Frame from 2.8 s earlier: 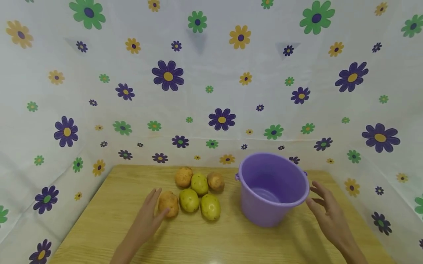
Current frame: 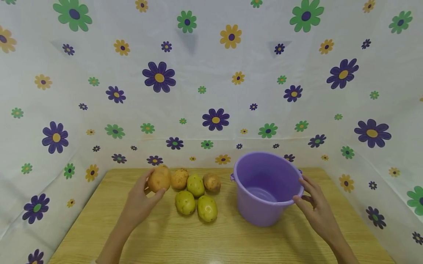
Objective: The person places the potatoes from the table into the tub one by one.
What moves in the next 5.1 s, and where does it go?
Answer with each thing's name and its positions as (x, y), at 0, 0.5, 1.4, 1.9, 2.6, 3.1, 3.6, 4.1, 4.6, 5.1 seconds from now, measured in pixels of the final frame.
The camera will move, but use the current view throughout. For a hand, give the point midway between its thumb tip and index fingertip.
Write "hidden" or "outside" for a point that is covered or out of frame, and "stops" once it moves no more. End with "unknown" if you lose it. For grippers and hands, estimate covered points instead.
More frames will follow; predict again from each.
brown potato: (159, 178) (163, 170) (203, 164) (233, 166) (255, 173) (257, 175) (265, 200) (265, 200) (265, 200) hidden
left hand: (163, 178) (167, 170) (206, 164) (236, 164) (258, 170) (259, 172) (257, 175) (247, 171) (222, 173) (200, 179)

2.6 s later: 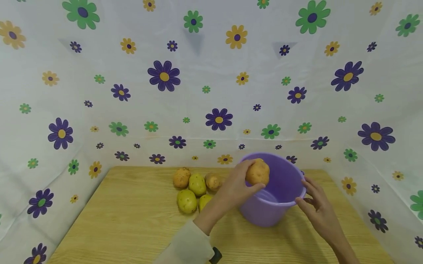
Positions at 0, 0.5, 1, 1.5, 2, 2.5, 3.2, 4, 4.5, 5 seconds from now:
brown potato: (258, 173) (260, 175) (268, 200) (268, 200) (268, 200) hidden hidden hidden hidden hidden
left hand: (261, 170) (262, 173) (259, 175) (249, 171) (225, 173) (202, 178) (187, 189) (186, 202) (186, 200) (187, 198)

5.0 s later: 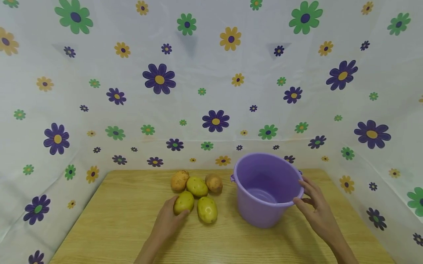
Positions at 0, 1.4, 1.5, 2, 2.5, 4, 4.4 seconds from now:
yellow-green potato: (184, 203) (181, 204) (180, 203) (180, 198) (183, 193) (207, 171) (221, 167)
left hand: (185, 200) (183, 200) (182, 199) (183, 195) (186, 190) (209, 168) (223, 165)

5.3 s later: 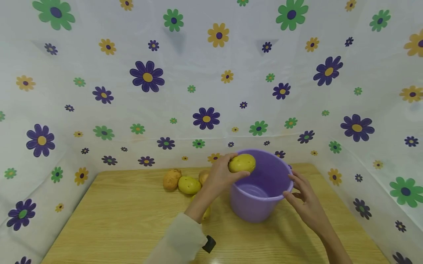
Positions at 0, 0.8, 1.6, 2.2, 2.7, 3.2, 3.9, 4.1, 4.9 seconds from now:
yellow-green potato: (242, 164) (256, 169) (247, 186) stops
left hand: (244, 162) (257, 166) (253, 163) (235, 162) (220, 166) (204, 169) (191, 180) (190, 185) (196, 203)

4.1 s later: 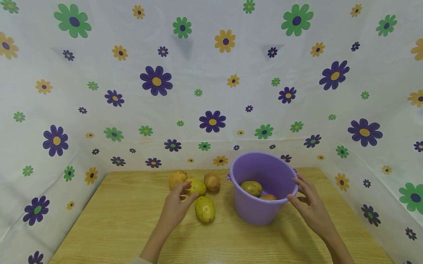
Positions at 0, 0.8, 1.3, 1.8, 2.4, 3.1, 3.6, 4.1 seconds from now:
yellow-green potato: (205, 210) (205, 210) (206, 208) (207, 207) (206, 207) (203, 198) (199, 189) (197, 178)
left hand: (196, 186) (202, 205) (205, 205) (206, 205) (207, 204) (204, 196) (201, 187) (199, 176)

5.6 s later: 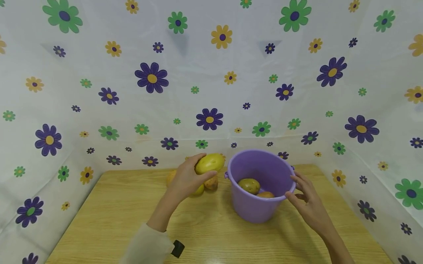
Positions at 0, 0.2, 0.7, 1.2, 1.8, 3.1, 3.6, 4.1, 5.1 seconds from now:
yellow-green potato: (210, 164) (217, 164) (236, 165) (249, 169) (252, 175) hidden hidden hidden hidden
left hand: (212, 161) (221, 161) (238, 162) (250, 165) (254, 170) (240, 165) (221, 164) (204, 166) (189, 185)

